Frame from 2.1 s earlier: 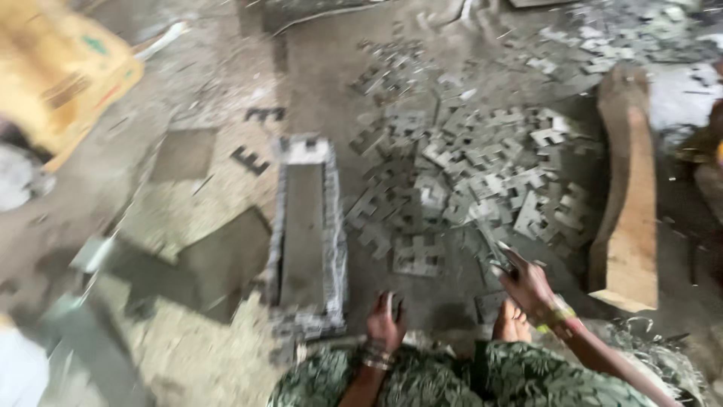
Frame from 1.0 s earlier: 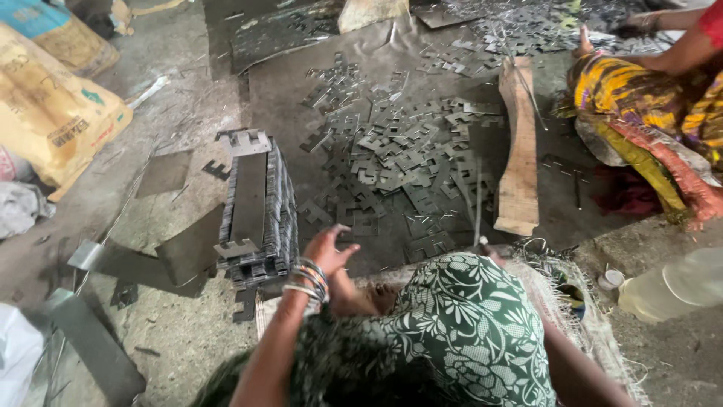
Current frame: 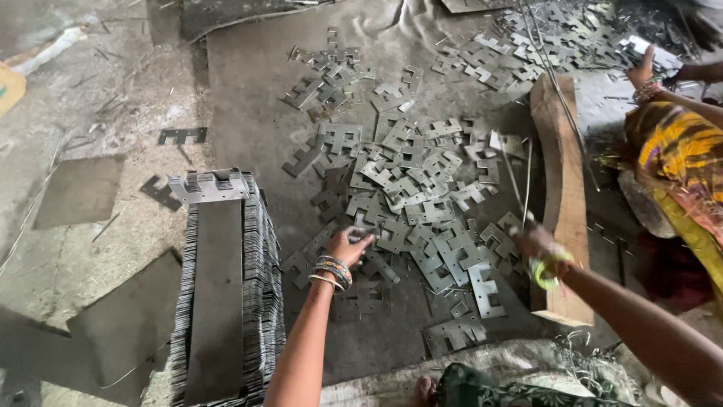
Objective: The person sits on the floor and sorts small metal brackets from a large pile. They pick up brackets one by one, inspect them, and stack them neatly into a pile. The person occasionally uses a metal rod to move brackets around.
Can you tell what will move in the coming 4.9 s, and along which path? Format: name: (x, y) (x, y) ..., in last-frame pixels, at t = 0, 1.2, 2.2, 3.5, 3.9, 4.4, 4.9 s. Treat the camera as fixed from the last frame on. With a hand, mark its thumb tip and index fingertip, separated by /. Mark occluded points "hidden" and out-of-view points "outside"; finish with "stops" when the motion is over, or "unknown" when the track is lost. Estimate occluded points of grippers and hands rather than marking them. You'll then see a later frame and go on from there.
U-shaped metal wire rod: (521, 198) (558, 296) (465, 238) stops
bunch of E-shaped metal brackets: hidden hidden hidden (369, 274) (361, 271) (356, 271) (354, 271)
left hand: (373, 235)/(365, 234) (357, 241)/(346, 239) (353, 244)/(355, 235) (370, 252)/(369, 243) (360, 262)/(358, 254) (359, 260)/(359, 255) (357, 255)/(352, 251)
right hand: (506, 228)/(511, 223) (594, 338)/(586, 308) (406, 234)/(417, 219) (398, 206)/(400, 200) (430, 253)/(429, 239) (410, 236)/(409, 222) (409, 246)/(406, 219)

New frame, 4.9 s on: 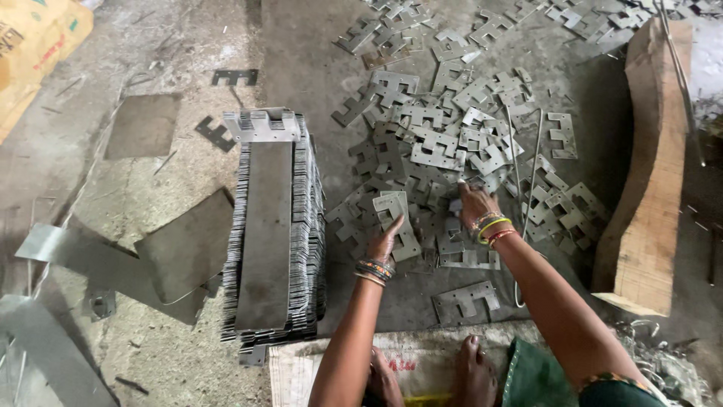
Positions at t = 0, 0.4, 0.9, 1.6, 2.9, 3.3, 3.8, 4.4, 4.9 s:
bunch of E-shaped metal brackets: (396, 226) (390, 227) (384, 229) (395, 237) (370, 232) (382, 228) (388, 234) stops
left hand: (401, 210)/(395, 207) (373, 197)/(394, 204) (380, 201)/(379, 193) (377, 208)/(375, 208) (350, 214)/(366, 211) (363, 204)/(374, 192) (372, 207)/(380, 198) (349, 209)/(371, 203) (351, 207)/(353, 201)
right hand: (456, 206)/(456, 178) (439, 216)/(430, 198) (446, 207)/(441, 189) (468, 225)/(451, 218) (396, 174)/(412, 150) (439, 197)/(450, 186) (428, 220)/(446, 187) (424, 235)/(431, 210) (435, 227)/(431, 212)

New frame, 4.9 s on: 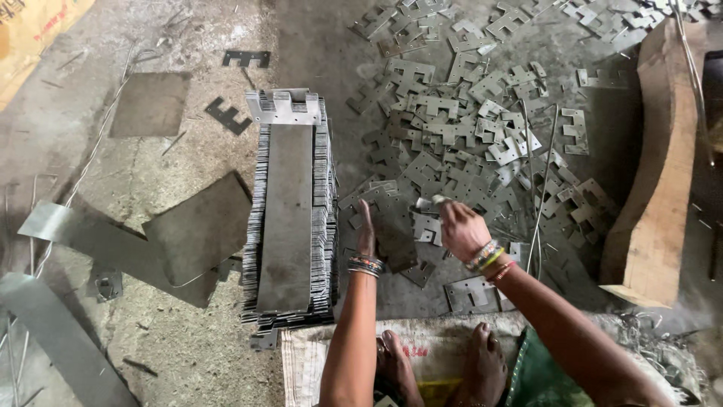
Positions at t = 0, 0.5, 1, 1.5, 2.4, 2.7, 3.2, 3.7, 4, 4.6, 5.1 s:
bunch of E-shaped metal brackets: (392, 226) (397, 229) (403, 229) (402, 231) (378, 223) (383, 231) (388, 234) (399, 230) (407, 228) (412, 234) (402, 230)
left hand: (361, 197)/(361, 191) (383, 198)/(387, 187) (376, 200)/(387, 195) (375, 203)/(375, 196) (341, 203)/(347, 194) (351, 200)/(363, 197) (363, 206)/(387, 205) (372, 205)/(380, 206) (387, 203)/(393, 205) (408, 210)/(420, 203) (377, 207)/(386, 205)
right hand: (444, 220)/(440, 205) (446, 182)/(475, 175) (464, 220)/(480, 189) (475, 196)/(475, 176) (385, 201)/(374, 179) (443, 223)/(434, 203) (427, 199)/(420, 182) (497, 215)/(487, 190) (494, 204)/(487, 187) (477, 210)/(484, 197) (469, 187)/(482, 174)

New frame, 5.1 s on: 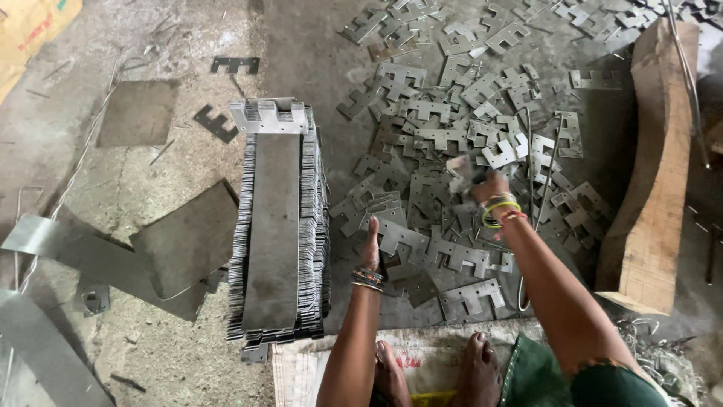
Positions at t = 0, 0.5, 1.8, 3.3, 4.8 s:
bunch of E-shaped metal brackets: (395, 235) (397, 239) (325, 201) (286, 211) hidden
left hand: (369, 212)/(379, 210) (367, 213)/(387, 213) (309, 240)/(305, 202) (284, 202)/(260, 191) (437, 228)/(428, 211)
right hand: (462, 191)/(475, 177) (447, 196)/(424, 181) (329, 215)/(338, 151) (302, 230)/(293, 185) (388, 244)/(380, 229)

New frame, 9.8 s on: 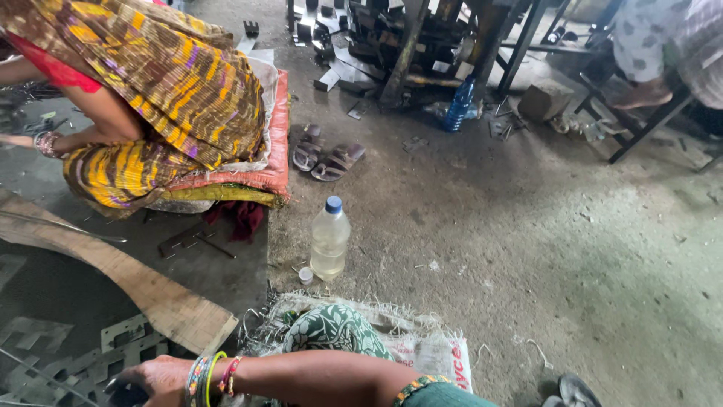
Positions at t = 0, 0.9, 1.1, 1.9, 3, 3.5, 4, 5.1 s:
left hand: (106, 375)/(96, 392) (128, 375)/(109, 377) unknown
right hand: outside/(103, 383) (110, 395)/(92, 389) (96, 397)/(75, 395) outside outside outside/(159, 404) outside outside/(141, 405)

